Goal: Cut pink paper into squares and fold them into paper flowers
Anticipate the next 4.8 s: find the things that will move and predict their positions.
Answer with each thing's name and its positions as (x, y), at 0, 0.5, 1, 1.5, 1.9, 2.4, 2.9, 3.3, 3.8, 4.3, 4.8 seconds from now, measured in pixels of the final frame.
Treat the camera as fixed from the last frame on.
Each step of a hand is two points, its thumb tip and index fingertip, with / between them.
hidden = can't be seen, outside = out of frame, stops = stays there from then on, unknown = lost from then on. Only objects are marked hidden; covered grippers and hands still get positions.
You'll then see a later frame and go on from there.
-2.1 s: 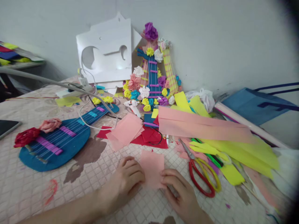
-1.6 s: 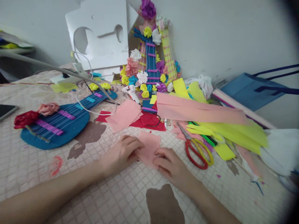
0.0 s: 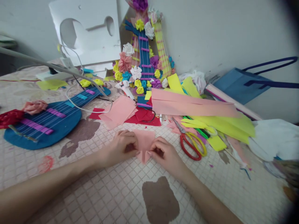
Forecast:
left hand: (138, 150)/(134, 153) (137, 150)/(136, 151) (138, 150)/(137, 150) (139, 150)/(139, 150) (140, 151)/(139, 150) (141, 153)/(140, 151) (144, 166)/(139, 153) (139, 150)/(140, 149) stops
right hand: (151, 152)/(152, 155) (150, 152)/(151, 154) (149, 151)/(150, 154) (149, 151)/(150, 154) (150, 151)/(149, 152) (149, 154)/(149, 154) (148, 163)/(148, 152) (149, 152)/(149, 152) stops

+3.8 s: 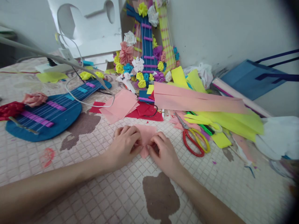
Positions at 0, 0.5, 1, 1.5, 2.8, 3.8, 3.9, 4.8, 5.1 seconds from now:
pink paper square: (146, 139) (146, 139) (146, 138) (146, 137) (145, 132) (145, 133) (145, 134) (144, 140) (144, 143)
left hand: (140, 145)/(139, 145) (140, 145)/(139, 146) (140, 145)/(139, 145) (140, 145)/(140, 146) (147, 152)/(149, 155) (146, 155)/(148, 149) (146, 155)/(148, 149) (137, 132)/(137, 122) (136, 128)/(136, 123)
right hand: (151, 145)/(151, 149) (151, 146)/(151, 149) (151, 146)/(150, 148) (150, 150)/(148, 150) (148, 153)/(148, 148) (151, 154)/(150, 155) (149, 154)/(149, 156) (156, 131)/(156, 125) (153, 132)/(155, 133)

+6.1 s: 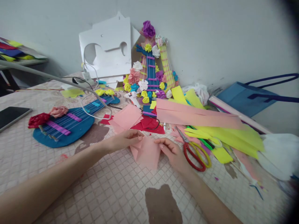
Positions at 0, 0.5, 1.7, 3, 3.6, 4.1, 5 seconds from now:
pink paper square: (147, 151) (148, 143) (148, 147) (147, 146) stops
left hand: (144, 140)/(145, 141) (138, 135)/(138, 126) (140, 151)/(141, 155) (141, 149)/(140, 150) (140, 148)/(141, 148) (143, 154)/(142, 151) (140, 153)/(142, 150)
right hand: (161, 145)/(156, 145) (162, 149)/(159, 145) (156, 156)/(155, 159) (151, 151)/(151, 153) stops

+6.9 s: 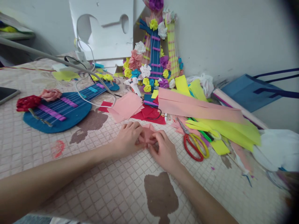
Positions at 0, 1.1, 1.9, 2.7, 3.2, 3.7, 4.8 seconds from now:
left hand: (144, 143)/(142, 138) (141, 140)/(144, 140) (144, 144)/(149, 137) (140, 141)/(148, 139) (139, 142)/(147, 139) (140, 132)/(145, 131) (145, 136)/(151, 136)
right hand: (151, 144)/(151, 140) (151, 140)/(152, 142) (151, 141)/(152, 142) (147, 150)/(150, 139) (146, 145)/(151, 136) (147, 144)/(152, 136) (163, 137)/(162, 145)

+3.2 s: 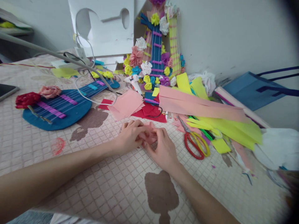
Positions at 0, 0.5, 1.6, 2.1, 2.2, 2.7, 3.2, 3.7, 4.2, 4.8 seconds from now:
left hand: (140, 140)/(148, 137) (140, 130)/(146, 129) (146, 134)/(152, 134) (145, 135)/(153, 135) (145, 135)/(153, 136) (147, 138)/(153, 142) (156, 143)/(151, 141) (154, 137)/(155, 139) (143, 121)/(133, 127) (151, 149)/(146, 143)
right hand: (146, 143)/(152, 134) (148, 142)/(152, 134) (164, 135)/(163, 143) (161, 138)/(154, 137) (160, 137)/(154, 137) (159, 140)/(155, 144) (160, 137)/(157, 139) (158, 137)/(158, 140) (167, 131)/(166, 136) (162, 133)/(155, 131)

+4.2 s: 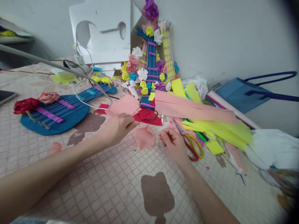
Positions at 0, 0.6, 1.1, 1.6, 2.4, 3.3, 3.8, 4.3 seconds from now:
pink paper square: (144, 138) (147, 137) (148, 134) (148, 134) (147, 134) (147, 131) (144, 135) (141, 139)
left hand: (139, 124)/(130, 131) (147, 152)/(142, 145) (141, 142)/(144, 139) (142, 138)/(140, 141) (145, 141)/(146, 139) (142, 137)/(140, 140) (139, 136)/(141, 134) (134, 131)/(135, 133)
right hand: (162, 133)/(161, 138) (158, 136)/(151, 133) (160, 139)/(151, 134) (156, 138)/(152, 134) (159, 135)/(157, 138) (159, 138)/(150, 133) (154, 140)/(149, 140) (161, 142)/(153, 136)

